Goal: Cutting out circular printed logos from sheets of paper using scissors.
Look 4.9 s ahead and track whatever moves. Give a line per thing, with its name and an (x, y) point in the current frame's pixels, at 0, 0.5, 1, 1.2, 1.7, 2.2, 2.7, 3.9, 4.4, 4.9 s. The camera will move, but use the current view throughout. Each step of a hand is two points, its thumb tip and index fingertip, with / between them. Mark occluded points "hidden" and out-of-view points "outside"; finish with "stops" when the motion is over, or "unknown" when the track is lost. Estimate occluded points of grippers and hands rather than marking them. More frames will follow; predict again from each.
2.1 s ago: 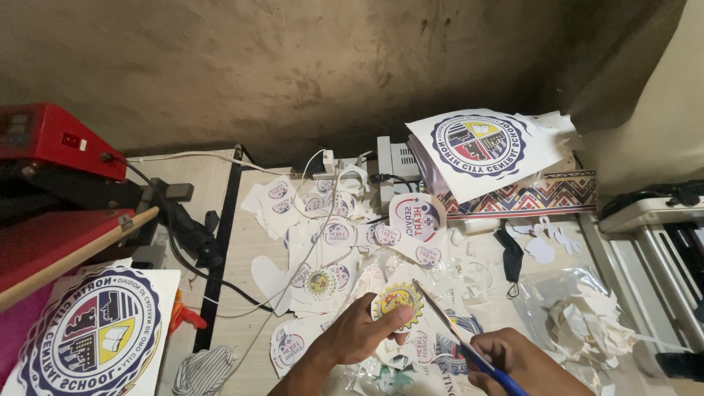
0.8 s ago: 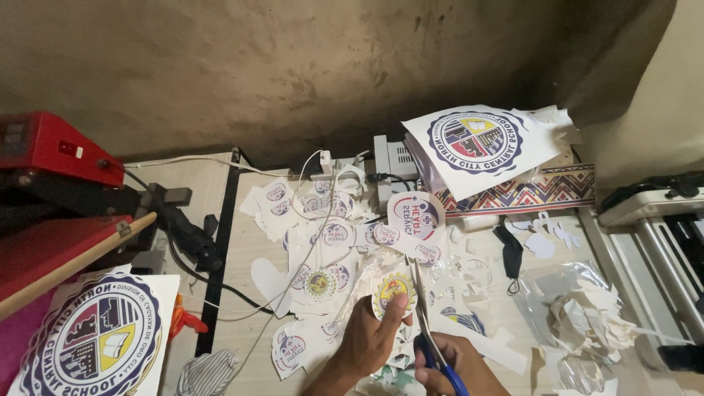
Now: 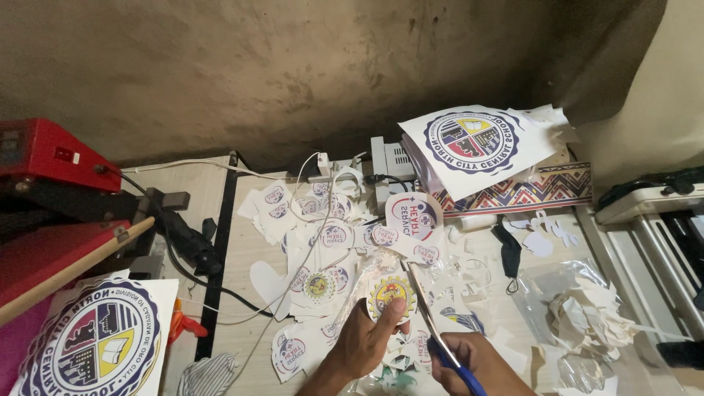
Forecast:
blue-handled scissors: (433, 333) (451, 341) (459, 344) (464, 342) (470, 341) (461, 322) (442, 354) (448, 335) (452, 336) (440, 331)
yellow round logo paper: (391, 298) (393, 302) (393, 306) (394, 306) (395, 306) (393, 296) (377, 277) (408, 322) (407, 323) (389, 315)
left hand: (396, 298)/(403, 318) (400, 305)/(406, 322) (400, 308)/(405, 326) (401, 310)/(403, 328) (403, 309)/(404, 327) (394, 287)/(402, 290) (379, 274)/(383, 286) (413, 316)/(397, 323) (412, 317)/(408, 317) (397, 312)/(399, 313)
right hand: (438, 373)/(437, 372) (455, 377)/(457, 379) (468, 381)/(478, 379) (475, 381)/(488, 375) (484, 380)/(486, 369) (462, 373)/(461, 360) outside/(461, 395) (455, 386)/(456, 372) (464, 381)/(464, 372) (439, 356)/(428, 358)

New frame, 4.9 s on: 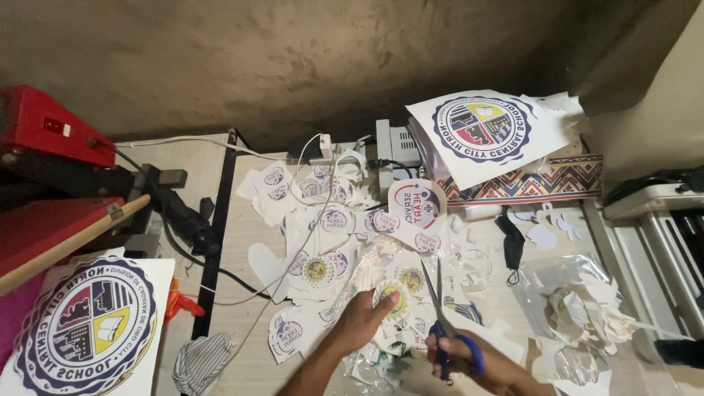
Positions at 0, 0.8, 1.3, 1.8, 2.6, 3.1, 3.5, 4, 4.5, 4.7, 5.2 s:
blue-handled scissors: (441, 317) (443, 327) (457, 323) (459, 322) (461, 296) (441, 306) (434, 321) (421, 325) (425, 329) (424, 329) (433, 331)
yellow round logo paper: (391, 299) (318, 268) stops
yellow round logo paper: (410, 280) (410, 280) (410, 280) (421, 273) (429, 295) (410, 313) (380, 271) (393, 278) stops
left hand: (398, 297)/(400, 298) (325, 275)/(316, 269) (408, 300)/(413, 289) (418, 293)/(426, 283) (408, 318)/(403, 303) (408, 320)/(412, 310) (385, 280)/(391, 281) (399, 287)/(402, 284) (404, 288)/(407, 294) stops
right hand: (439, 342)/(427, 343) (429, 339)/(433, 341) (442, 337)/(445, 339) (443, 336)/(447, 344) (437, 310)/(438, 311) (422, 324)/(421, 312) (418, 357)/(421, 345) (409, 371)/(411, 354) (414, 367)/(419, 363) (415, 369)/(417, 366) (430, 366)/(433, 364)

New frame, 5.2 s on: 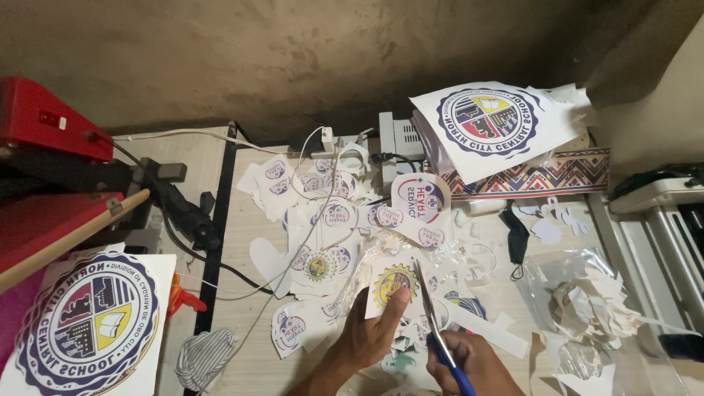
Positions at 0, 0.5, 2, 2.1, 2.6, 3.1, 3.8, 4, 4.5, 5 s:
blue-handled scissors: (435, 332) (441, 335) (464, 335) (467, 333) (465, 327) (425, 322) (438, 321) (443, 323) (452, 327) (461, 329)
yellow round logo paper: (394, 288) (397, 290) (402, 302) (403, 301) (402, 283) (395, 279) (401, 284) (399, 284) (397, 288) (398, 291)
left hand: (402, 291)/(406, 300) (403, 296)/(408, 293) (409, 312)/(409, 312) (409, 313)/(407, 313) (406, 304)/(412, 297) (400, 278)/(405, 299) (404, 285)/(408, 309) (403, 285)/(400, 314) (399, 295)/(399, 298) (403, 294)/(400, 314)
right hand: (432, 368)/(435, 365) (439, 376)/(439, 364) (469, 369)/(478, 367) (476, 371)/(497, 367) (469, 370)/(484, 372) (413, 361)/(419, 358) (438, 360)/(439, 356) (440, 358)/(445, 360) (451, 362)/(455, 361) (468, 362)/(463, 350)

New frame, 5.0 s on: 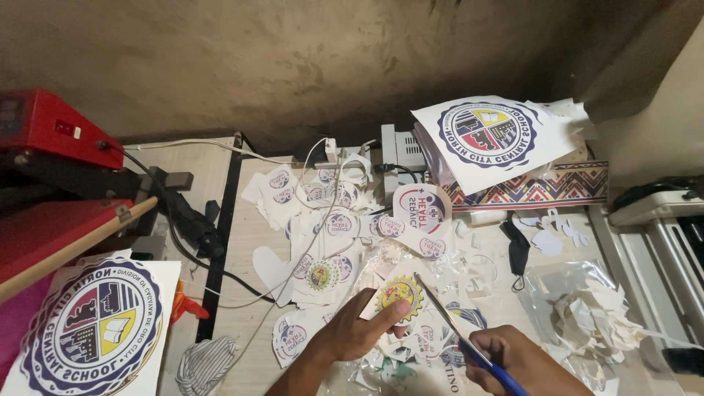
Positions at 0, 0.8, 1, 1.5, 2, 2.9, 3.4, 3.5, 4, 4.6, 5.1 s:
blue-handled scissors: (461, 339) (431, 340) (431, 332) (435, 331) (448, 337) (462, 342) (472, 344) (470, 344) (428, 339) (433, 334) (441, 338)
yellow round logo paper: (399, 299) (392, 279) (400, 287) (401, 294) (403, 301) (400, 305) (398, 310) (395, 309) (388, 283) (401, 296) (401, 297)
left hand: (404, 301)/(401, 322) (393, 281)/(404, 277) (402, 286)/(410, 298) (407, 295)/(411, 312) (409, 299)/(411, 326) (405, 306)/(414, 315) (403, 313)/(408, 321) (403, 313)/(408, 318) (389, 286)/(399, 298) (404, 299)/(405, 313) (402, 299)/(402, 322)
right hand: (468, 371)/(463, 360) (422, 378)/(429, 373) (420, 373)/(426, 365) (434, 373)/(436, 371) (446, 373)/(450, 373) (473, 381)/(483, 383) (484, 386)/(493, 379) (482, 386)/(499, 381) (421, 380)/(430, 374) (421, 374)/(427, 366) (436, 373)/(443, 371)

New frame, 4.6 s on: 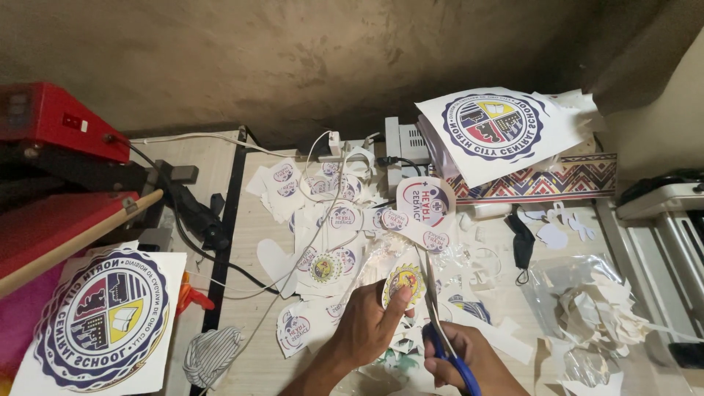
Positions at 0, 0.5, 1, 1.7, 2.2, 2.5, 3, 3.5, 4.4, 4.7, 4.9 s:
blue-handled scissors: (437, 324) (445, 329) (457, 331) (473, 334) (443, 324) (436, 323) (440, 322) (450, 328) (465, 337) stops
yellow round logo paper: (404, 286) (404, 288) (401, 291) (401, 297) (394, 269) (403, 276) (408, 286) (405, 290) (405, 300) (404, 301) (400, 294)
left hand: (407, 289)/(408, 303) (404, 289)/(405, 312) (402, 292)/(403, 314) (401, 298)/(400, 316) (411, 285)/(414, 284) (403, 275)/(412, 289) (411, 287)/(412, 303) (407, 289)/(408, 309) (407, 301)/(401, 322) (406, 301)/(408, 318) (403, 300)/(408, 312)
right hand: (424, 364)/(430, 357) (439, 364)/(446, 362) (453, 364)/(460, 369) (478, 368)/(498, 374) (433, 357)/(444, 360) (424, 366)/(434, 359) (432, 362)/(436, 359) (450, 368)/(453, 366) (471, 371)/(468, 362) (479, 386)/(490, 385) (471, 391)/(471, 374)

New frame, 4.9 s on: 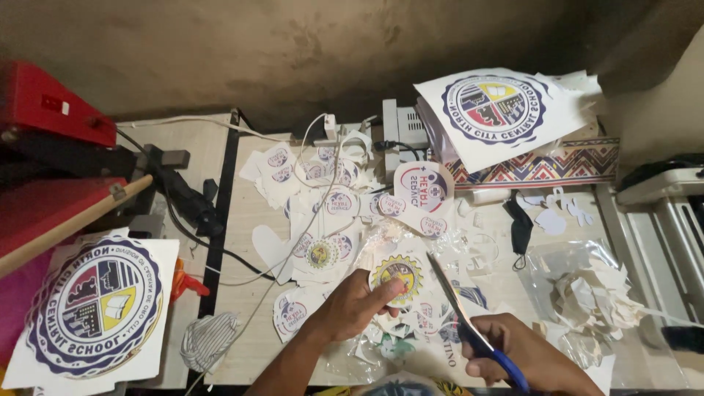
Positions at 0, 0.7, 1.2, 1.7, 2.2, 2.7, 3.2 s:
blue-handled scissors: (466, 322) (443, 297) (456, 309) (467, 304) (464, 303) (461, 304) (460, 308)
yellow round logo paper: (396, 279) (363, 280) (318, 259) (328, 259) stops
left hand: (399, 285)/(404, 297) (353, 287)/(353, 286) (324, 263)/(309, 251) (425, 293)/(425, 270) (421, 290)/(420, 286) (412, 296)/(409, 286) (407, 283)/(415, 272)
right hand: (466, 373)/(467, 357) (424, 318)/(427, 315) (440, 321)/(443, 322) (451, 315)/(453, 314) (450, 312)/(455, 315) (445, 316)/(449, 320) (445, 317)/(449, 321)

